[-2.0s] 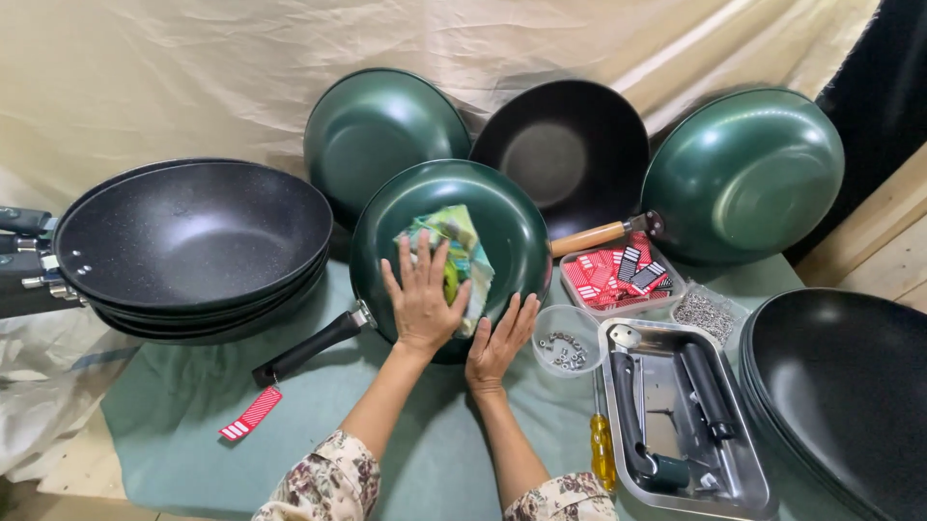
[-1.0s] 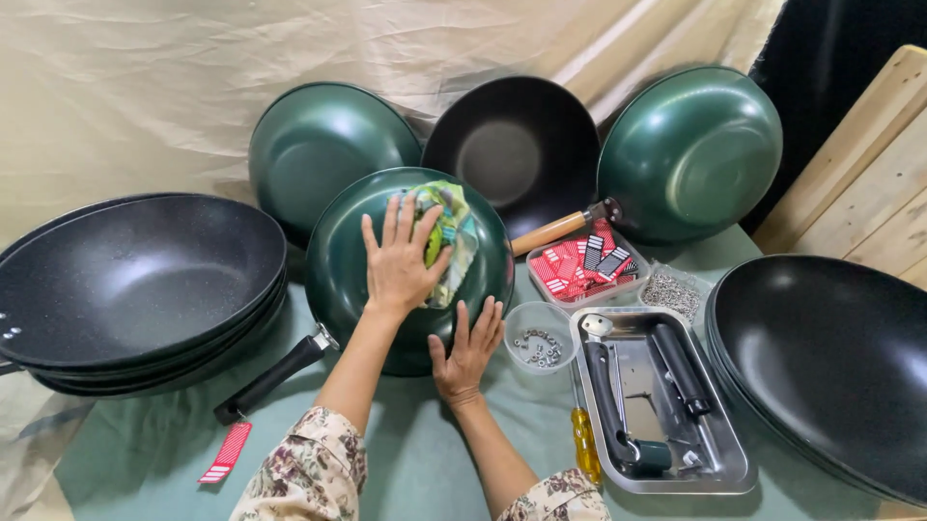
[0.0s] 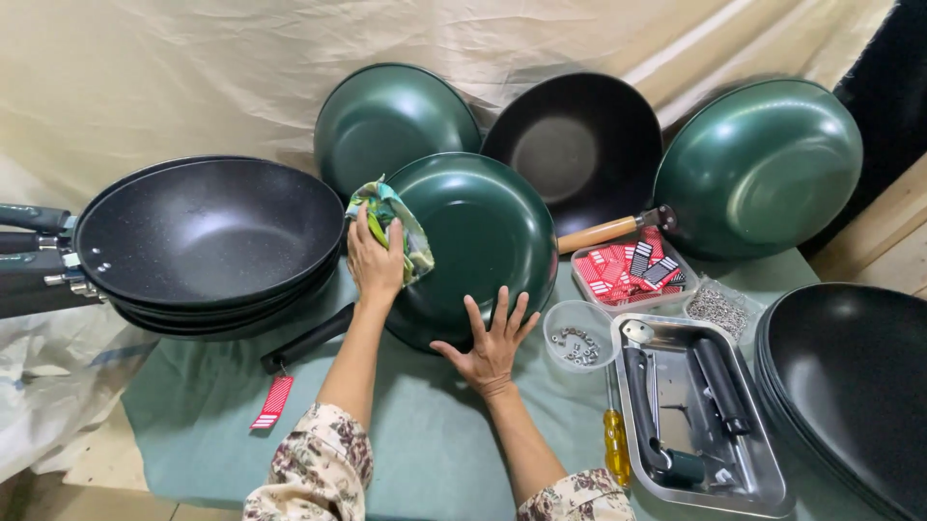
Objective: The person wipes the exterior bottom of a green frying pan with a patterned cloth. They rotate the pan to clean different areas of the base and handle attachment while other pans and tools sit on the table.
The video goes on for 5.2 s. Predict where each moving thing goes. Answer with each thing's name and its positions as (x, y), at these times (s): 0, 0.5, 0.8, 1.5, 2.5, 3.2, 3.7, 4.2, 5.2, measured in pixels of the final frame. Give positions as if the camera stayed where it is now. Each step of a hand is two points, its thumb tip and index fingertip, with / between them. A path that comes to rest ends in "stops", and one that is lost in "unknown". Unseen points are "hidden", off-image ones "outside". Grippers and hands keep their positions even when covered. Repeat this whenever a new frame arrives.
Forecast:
green patterned cloth: (392, 226) (383, 265) (415, 290) (500, 266) (568, 257) (407, 181) (487, 268) (397, 271) (443, 232)
left hand: (398, 224)/(363, 204) (388, 266)/(348, 252) (443, 316)/(400, 285) (509, 294)/(507, 251) (559, 278)/(567, 245) (415, 180)/(388, 159) (492, 295)/(493, 257) (416, 283)/(371, 261) (456, 256)/(434, 217)
right hand: (430, 341)/(466, 295) (437, 344)/(485, 301) (457, 343)/(521, 303) (456, 339)/(524, 305) (469, 337)/(519, 310) (448, 341)/(518, 301) stops

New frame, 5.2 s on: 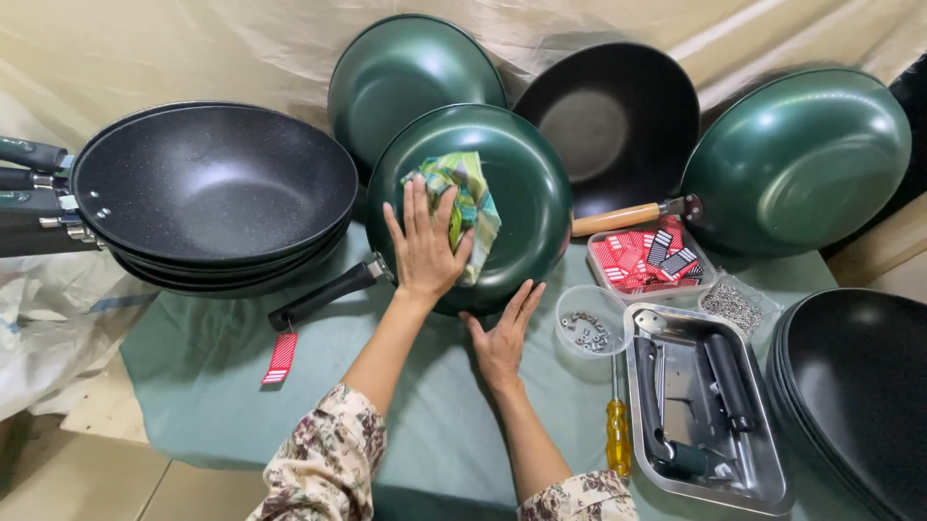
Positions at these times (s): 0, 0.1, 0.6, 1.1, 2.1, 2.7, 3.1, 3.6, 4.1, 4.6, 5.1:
green patterned cloth: (461, 203) (450, 185) (489, 247) (518, 245) (417, 231) (417, 227) (324, 291) (361, 274) (364, 282) (349, 284) (346, 288)
left hand: (472, 228)/(452, 185) (465, 204)/(439, 160) (494, 279)/(496, 237) (522, 278)/(527, 238) (434, 250)/(398, 222) (407, 245)/(411, 218) (315, 309)/(311, 279) (355, 303)/(347, 271) (360, 315)/(350, 278) (347, 320)/(337, 281) (338, 330)/(334, 288)

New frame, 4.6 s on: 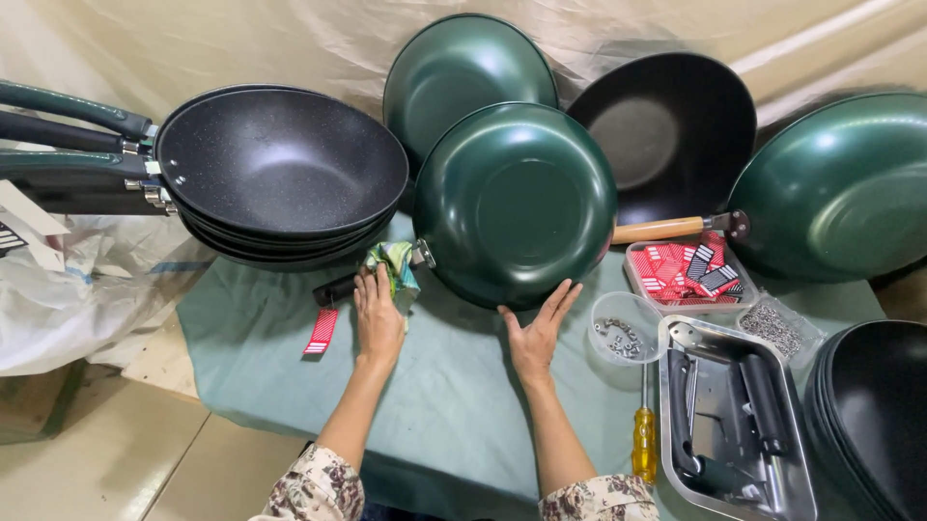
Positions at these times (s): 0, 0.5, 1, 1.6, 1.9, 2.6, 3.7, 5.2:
green patterned cloth: (391, 269) (387, 273) (388, 281) (445, 248) (464, 271) (490, 230) (527, 277) (541, 282)
left hand: (386, 303)/(380, 265) (376, 312)/(376, 271) (375, 316)/(380, 273) (438, 278)/(431, 243) (470, 300)/(455, 268) (485, 258)/(483, 223) (413, 280)/(416, 269) (393, 257)/(415, 260)
right hand: (499, 308)/(570, 279) (499, 308)/(570, 279) (500, 308)/(570, 278) (500, 309)/(570, 280) (501, 307)/(570, 278) (504, 309)/(569, 279) (531, 300)/(552, 272) (533, 293)/(556, 272)

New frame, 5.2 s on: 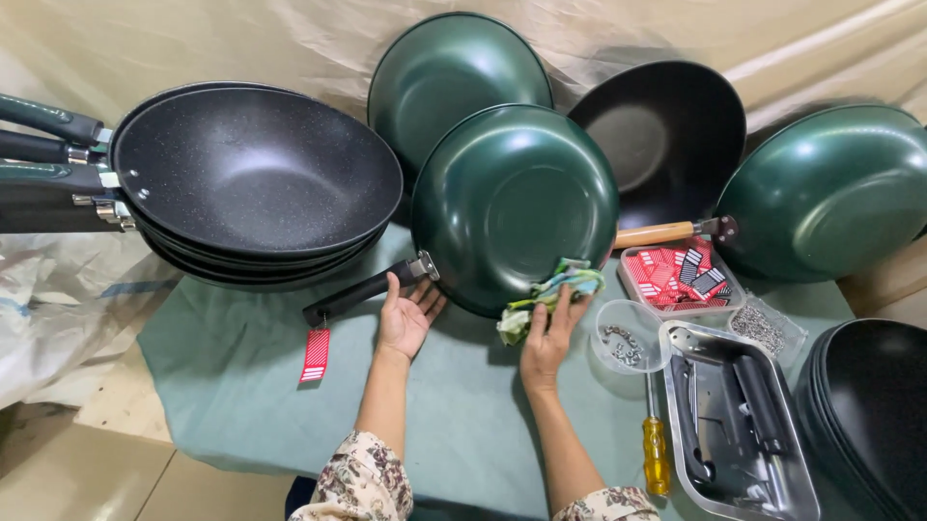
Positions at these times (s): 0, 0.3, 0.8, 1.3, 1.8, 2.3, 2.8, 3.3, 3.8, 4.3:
green patterned cloth: (550, 295) (526, 292) (546, 254) (563, 206) (597, 197) (587, 158) (542, 125) (485, 125) (433, 180) (469, 235)
right hand: (543, 307)/(567, 285) (502, 315)/(517, 289) (515, 270)/(536, 244) (528, 224)/(548, 196) (582, 196)/(609, 178) (570, 159)/(592, 140) (519, 125)/(534, 108) (457, 145)/(466, 123) (415, 221)/(413, 200) (445, 276)/(442, 250)

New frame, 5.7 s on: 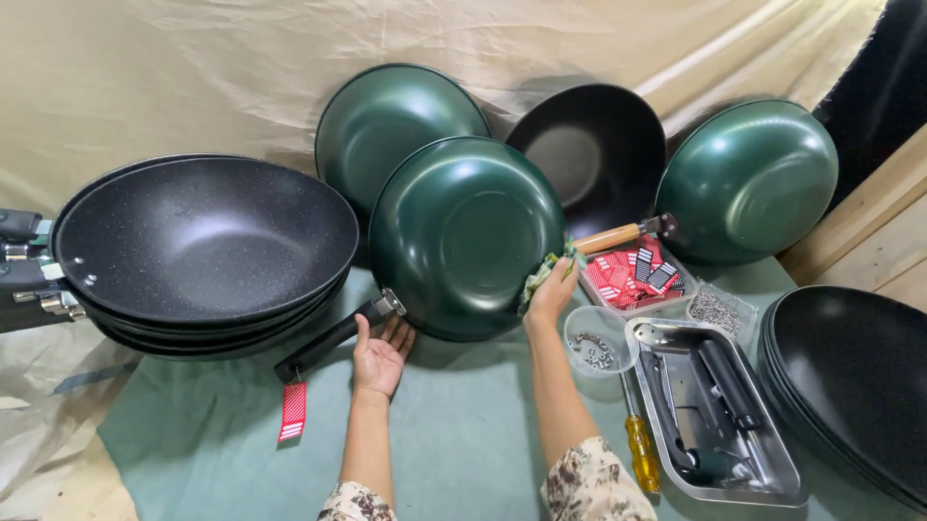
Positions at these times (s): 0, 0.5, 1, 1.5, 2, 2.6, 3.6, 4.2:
green patterned cloth: (552, 274) (556, 215) (517, 177) (453, 227) (445, 256) (453, 256) (398, 245) (400, 247)
right hand: (566, 255)/(579, 255) (559, 199)/(566, 192) (505, 183)/(518, 161) (440, 267)/(438, 235) (428, 299)/(425, 267) (431, 295)/(434, 262) (381, 283)/(371, 259) (386, 287)/(373, 263)

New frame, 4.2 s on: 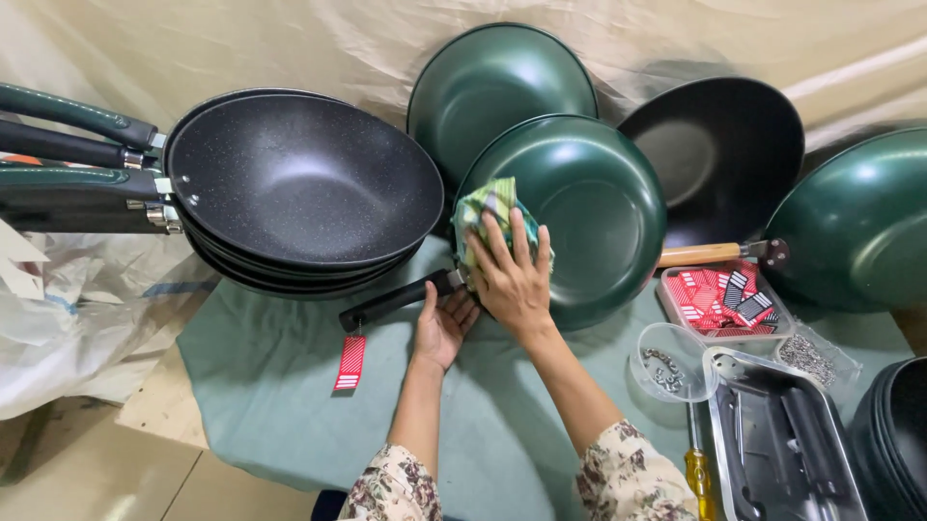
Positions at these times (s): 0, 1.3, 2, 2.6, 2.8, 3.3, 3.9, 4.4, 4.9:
green patterned cloth: (494, 219) (601, 291) (553, 283) (547, 276) (592, 275) (564, 277) (571, 277) (548, 277) (566, 279)
right hand: (470, 257)/(464, 230) (578, 303)/(613, 289) (521, 308)/(533, 283) (518, 304)/(527, 280) (560, 293)/(584, 271) (535, 300)/(548, 275) (539, 299)/(555, 275) (520, 304)/(527, 281) (532, 301)/(548, 277)

